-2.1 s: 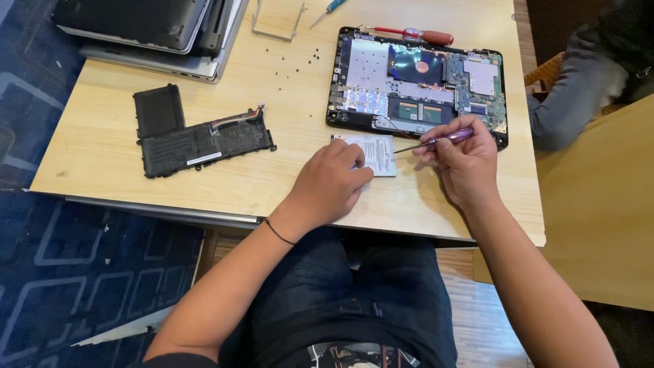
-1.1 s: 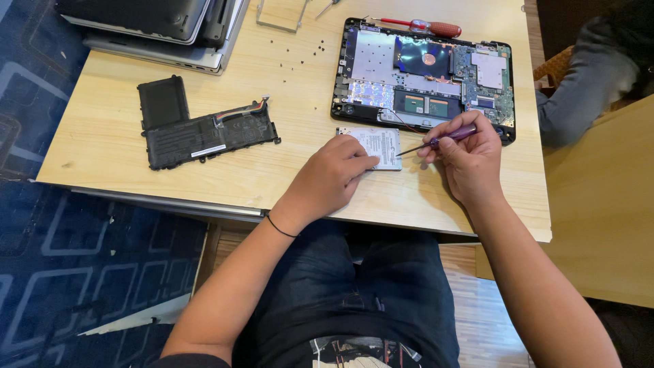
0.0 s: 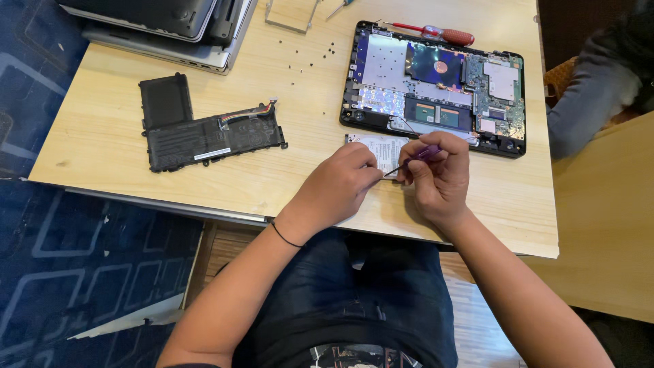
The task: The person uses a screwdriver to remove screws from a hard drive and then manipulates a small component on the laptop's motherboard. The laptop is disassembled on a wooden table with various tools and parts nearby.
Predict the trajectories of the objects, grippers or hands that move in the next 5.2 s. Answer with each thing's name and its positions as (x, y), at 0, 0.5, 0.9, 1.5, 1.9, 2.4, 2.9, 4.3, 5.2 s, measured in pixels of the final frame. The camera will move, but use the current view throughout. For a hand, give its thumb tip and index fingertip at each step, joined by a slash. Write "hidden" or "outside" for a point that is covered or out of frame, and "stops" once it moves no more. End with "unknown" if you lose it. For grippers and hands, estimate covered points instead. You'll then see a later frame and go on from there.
purple-handled screwdriver: (415, 158) (404, 162) (395, 173) (391, 172) (399, 181) (408, 190) (426, 170) (401, 167) (396, 166)
right hand: (414, 159)/(425, 141) (399, 160)/(403, 155) (403, 167)/(419, 161) (412, 168)/(404, 166) (403, 170)/(401, 153) (400, 213)/(414, 181) (471, 175)/(434, 163) (429, 161)/(412, 165) (425, 159)/(411, 160)

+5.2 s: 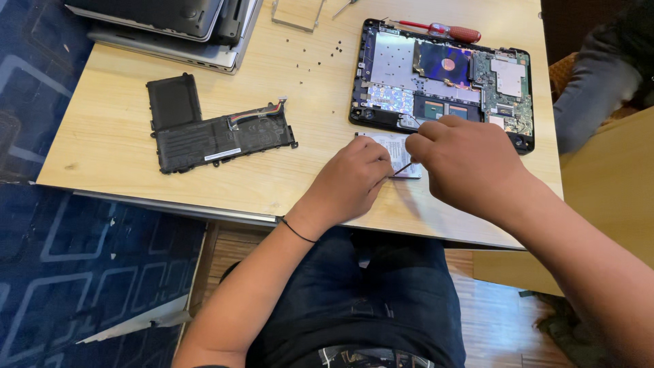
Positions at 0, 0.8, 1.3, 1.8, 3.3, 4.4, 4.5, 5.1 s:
right hand: (439, 156)/(424, 158) (444, 160)/(431, 161) (441, 174)/(411, 168) (429, 170)/(417, 171) (427, 159)/(416, 160) (418, 157)/(419, 162) (419, 157)/(417, 164) (419, 166)/(420, 161)

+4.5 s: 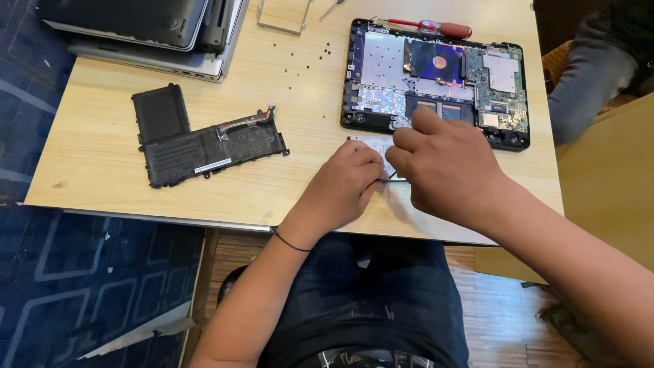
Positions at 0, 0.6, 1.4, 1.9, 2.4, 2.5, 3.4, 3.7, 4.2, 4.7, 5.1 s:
purple-handled screwdriver: (394, 174) (399, 172) (394, 176) (391, 178) (401, 173) (419, 156) (428, 135) stops
left hand: (378, 182)/(379, 180) (380, 183)/(381, 179) (381, 181)/(381, 181) (378, 182)/(378, 182) (377, 186)/(382, 178) (343, 154)/(355, 145) (324, 121)/(323, 124) (353, 176)/(350, 175) (356, 171)/(351, 184) (353, 180)/(351, 184) (354, 184)/(353, 181)
right hand: (411, 160)/(409, 167) (411, 170)/(411, 164) (414, 176)/(405, 166) (425, 174)/(409, 170) (420, 175)/(419, 172) (433, 162)/(432, 161) (421, 134)/(431, 131) (422, 134)/(434, 132) (427, 131)/(438, 131) stops

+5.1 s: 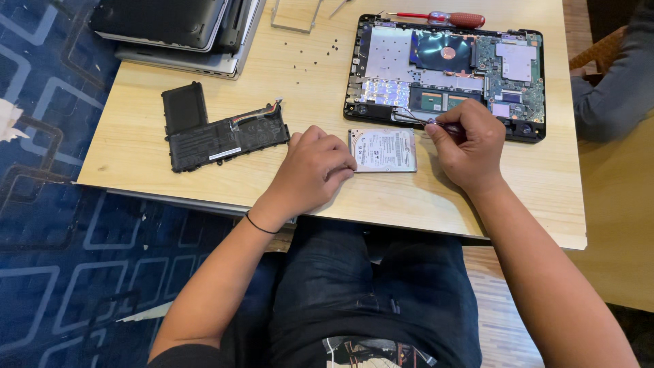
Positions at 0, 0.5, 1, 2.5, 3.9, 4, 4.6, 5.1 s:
purple-handled screwdriver: (431, 122) (430, 122) (431, 123) (426, 126) (388, 165) (387, 166) (370, 158) (364, 163)
left hand: (353, 174)/(351, 170) (352, 165)/(352, 166) (356, 165)/(349, 169) (339, 175)/(354, 171) stops
right hand: (429, 120)/(439, 122) (429, 120)/(439, 123) (428, 122)/(439, 122) (423, 128)/(431, 125) (399, 156)/(390, 163) (400, 157)/(390, 165) (373, 152)/(367, 163) (393, 153)/(377, 162)

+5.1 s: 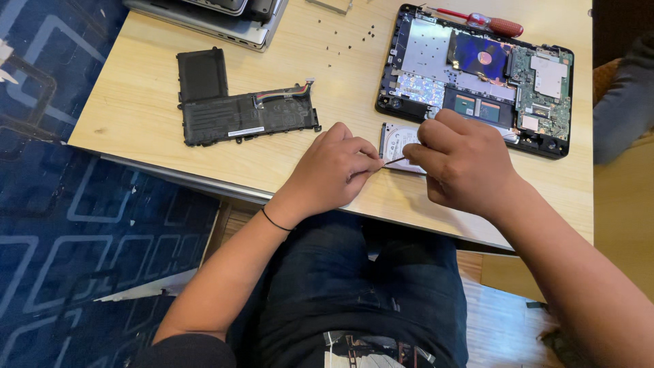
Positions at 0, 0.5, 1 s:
right hand: (436, 151)/(418, 159) (417, 151)/(422, 158) (409, 141)/(415, 144)

